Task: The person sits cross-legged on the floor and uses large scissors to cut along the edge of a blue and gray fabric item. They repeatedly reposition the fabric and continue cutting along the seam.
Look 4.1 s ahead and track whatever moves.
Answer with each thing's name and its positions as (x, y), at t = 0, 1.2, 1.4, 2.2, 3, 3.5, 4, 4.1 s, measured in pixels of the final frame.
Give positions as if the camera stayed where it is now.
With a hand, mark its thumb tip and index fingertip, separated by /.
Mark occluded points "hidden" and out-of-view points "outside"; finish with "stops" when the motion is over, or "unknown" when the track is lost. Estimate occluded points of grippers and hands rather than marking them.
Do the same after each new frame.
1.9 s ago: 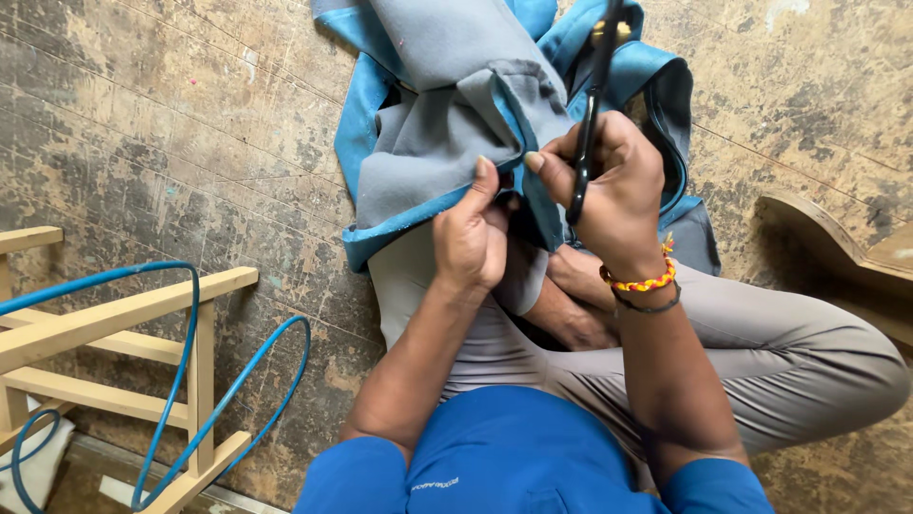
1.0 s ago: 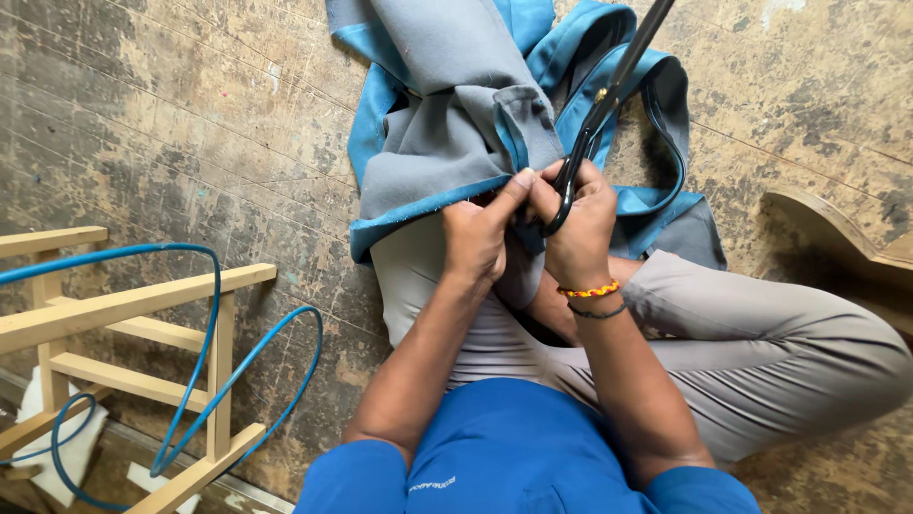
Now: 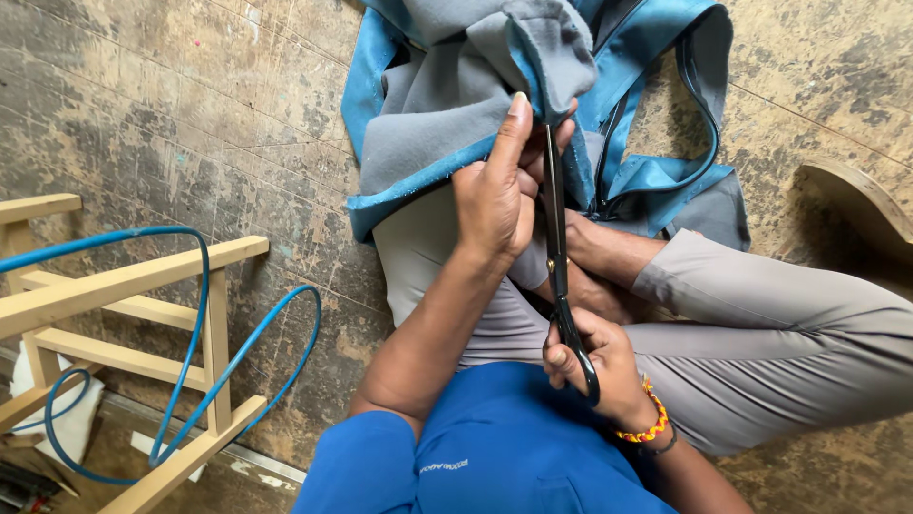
large black scissors: (558, 263) (565, 255) (565, 255) (575, 240) (614, 238) outside outside outside
left hand: (516, 107)/(548, 103) (518, 108)/(569, 108) (511, 108)/(571, 107) (500, 114)/(572, 116) (494, 121)/(573, 117) (499, 177)/(557, 167) (494, 185)/(536, 178) (513, 190)/(537, 171)
right hand: (551, 354)/(555, 352) (551, 339)/(556, 346) (550, 336)/(559, 343) (565, 323)/(572, 331) (564, 304)/(584, 298) (561, 142)/(590, 137) (568, 124)/(589, 117) (572, 125)/(591, 121)

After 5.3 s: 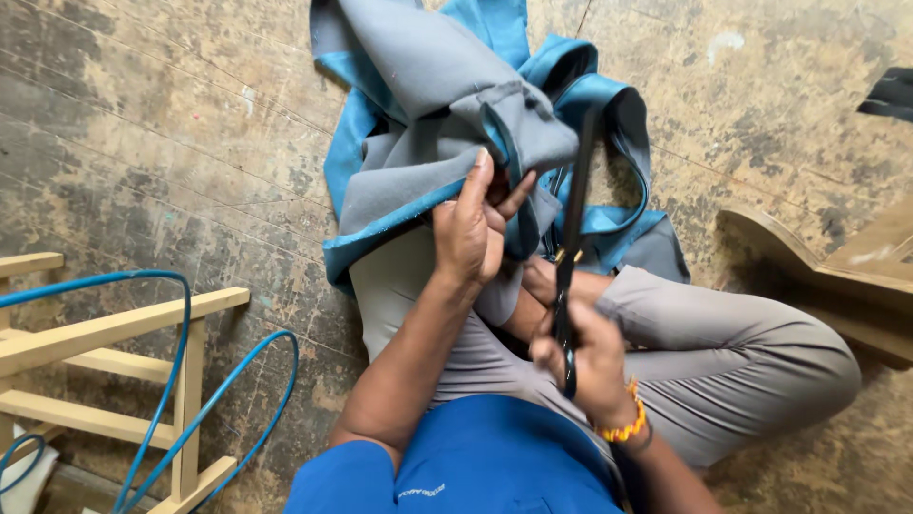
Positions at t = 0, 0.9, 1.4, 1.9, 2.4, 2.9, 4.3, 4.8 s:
large black scissors: (568, 254) (528, 295) (529, 296) (526, 291) (523, 289) (618, 175) (671, 112) outside
blue and gray fabric cover: (468, 126) (460, 146) (462, 145) (467, 147) (471, 150) (476, 165) (474, 153) (439, 104)
left hand: (480, 159)/(492, 152) (490, 175)/(517, 181) (471, 181)/(506, 175) (467, 182)/(511, 174) (458, 180)/(505, 181) (485, 242)/(496, 241) (509, 207)/(500, 195) (452, 119)/(464, 115)
right hand: (517, 323)/(531, 317) (514, 372)/(521, 379) (515, 378)/(524, 383) (516, 370)/(526, 380) (516, 374)/(523, 382) (532, 254)/(558, 251) (561, 171)/(584, 167) (515, 83)/(541, 72)

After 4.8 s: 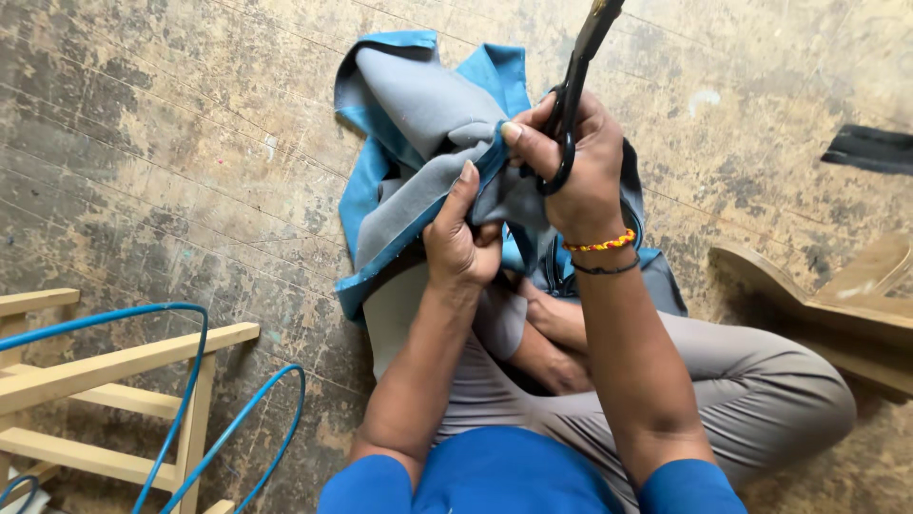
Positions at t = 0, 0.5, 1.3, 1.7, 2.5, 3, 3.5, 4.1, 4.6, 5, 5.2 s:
large black scissors: (593, 29) (614, 18) (557, 253) (562, 246) (564, 246) (565, 240) (564, 239) (568, 234) stops
blue and gray fabric cover: (456, 157) (456, 125) (470, 140) (463, 139) (465, 144) (470, 144) stops
left hand: (467, 170)/(478, 167) (508, 100)/(544, 114) (529, 119)/(554, 125) (529, 117)/(558, 129) (532, 119)/(562, 132) (541, 127)/(565, 131) (553, 135)/(569, 132) (547, 130)/(569, 128) (546, 129)/(566, 126) (549, 133)/(567, 128) (546, 130)/(572, 140)
right hand: (525, 140)/(547, 131) (558, 42)/(584, 33) (540, 328)/(543, 338) (547, 322)/(552, 333) (541, 318)/(549, 332) (542, 315)/(550, 331) (540, 313)/(550, 330) (544, 308)/(552, 318) stops

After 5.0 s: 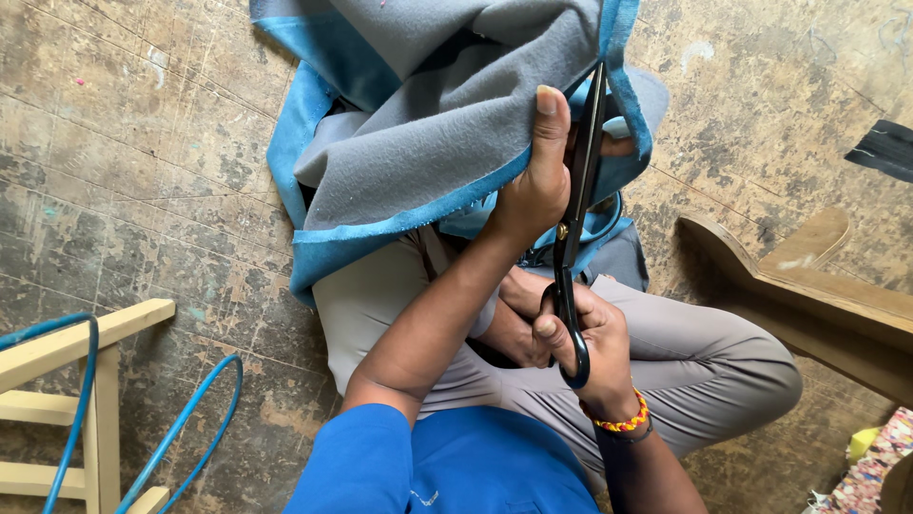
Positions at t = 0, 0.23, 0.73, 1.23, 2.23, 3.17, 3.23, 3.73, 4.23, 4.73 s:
large black scissors: (569, 231) (569, 231) (566, 229) (778, 88) (689, 34) (574, 240) (572, 237) (575, 236) stops
blue and gray fabric cover: (464, 114) (464, 114) (460, 114) (454, 107) (455, 122) (463, 82) (462, 84) (462, 94) stops
left hand: (564, 114)/(580, 104) (560, 110)/(584, 120) (551, 98)/(595, 143) (544, 91)/(590, 132) (579, 148)/(588, 148) (578, 63)/(598, 50) (572, 61)/(597, 47) (570, 64)/(598, 69) (569, 66)/(595, 67) (567, 65)/(594, 60)
right hand: (542, 321)/(544, 326) (544, 320)/(546, 325) (539, 317)/(542, 323) (603, 184)/(650, 195) (584, 151)/(612, 150) (561, 320)/(556, 310) (559, 325)/(553, 315) (550, 325)/(553, 323) (555, 329)/(557, 322) (555, 324)/(559, 318)

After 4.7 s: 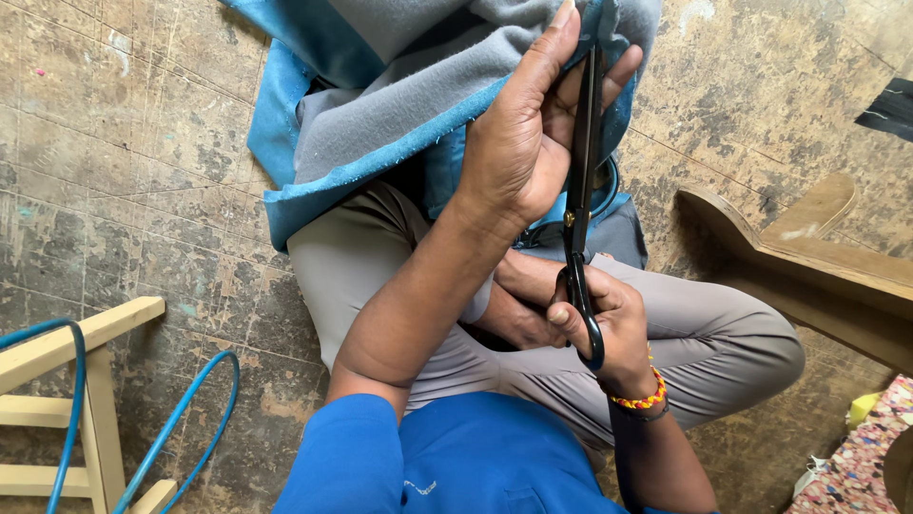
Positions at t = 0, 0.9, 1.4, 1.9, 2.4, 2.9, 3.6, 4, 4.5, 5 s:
large black scissors: (576, 218) (582, 221) (579, 217) (582, 217) (581, 213) (728, 159) (727, 26) (700, 69) (681, 116) (569, 223)
blue and gray fabric cover: (442, 71) (441, 71) (441, 69) (443, 68) (444, 67) (445, 71) (446, 86) (456, 96) (459, 51) (465, 59)
left hand: (555, 34)/(584, 27) (554, 32)/(585, 36) (552, 33)/(580, 36) (547, 29)/(574, 42) (549, 30)/(567, 49) (558, 50)/(590, 53) (573, 152)/(579, 135) (551, 139)/(554, 137) (555, 36)/(575, 27) (561, 54)/(591, 55)
right hand: (551, 311)/(556, 304) (555, 316)/(565, 315) (551, 308)/(564, 311) (557, 310)/(566, 310) (551, 308)/(563, 312) (594, 242)/(622, 239) (591, 135)/(616, 135) (581, 145)/(603, 147) (585, 218)/(593, 226) (547, 315)/(544, 320)

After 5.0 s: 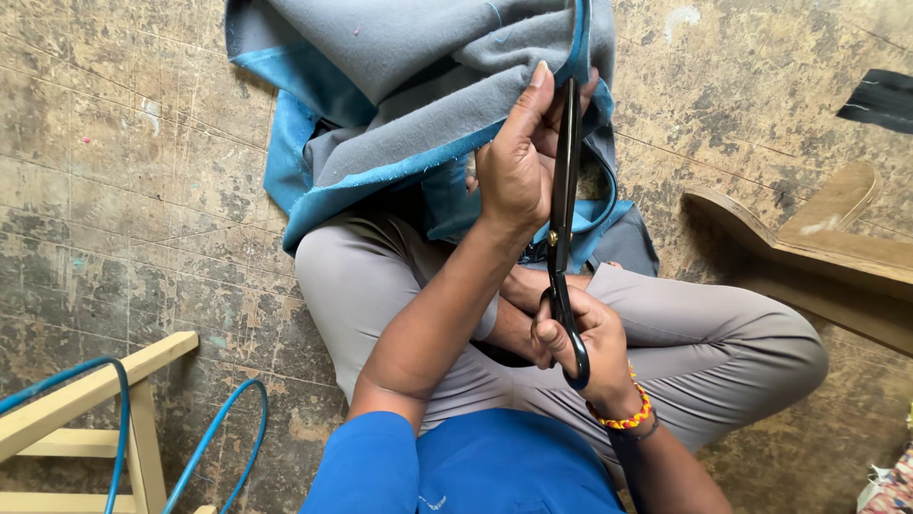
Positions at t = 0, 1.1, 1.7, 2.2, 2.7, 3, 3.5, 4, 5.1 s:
large black scissors: (559, 237) (567, 235) (722, 44) (643, 93) (608, 121) (592, 127) (620, 137) (610, 114) (531, 331)
blue and gray fabric cover: (442, 93) (444, 97) (439, 106) (448, 125) (461, 148) (472, 147) (487, 155) (502, 151) (513, 156)
left hand: (532, 78)/(561, 77) (534, 87)/(574, 96) (591, 121)/(582, 106) (536, 206)/(531, 174) (502, 213)/(508, 204) (493, 207)/(504, 204) (504, 207)/(511, 199) (501, 193)/(522, 193) (543, 182)/(538, 171)
right hand: (543, 329)/(543, 334) (547, 326)/(550, 336) (589, 153)/(629, 155) (551, 191)/(569, 186) (531, 225)/(550, 223) (532, 227)/(544, 222) (543, 219)/(559, 214) (551, 210)/(572, 204) (565, 435)/(524, 437)

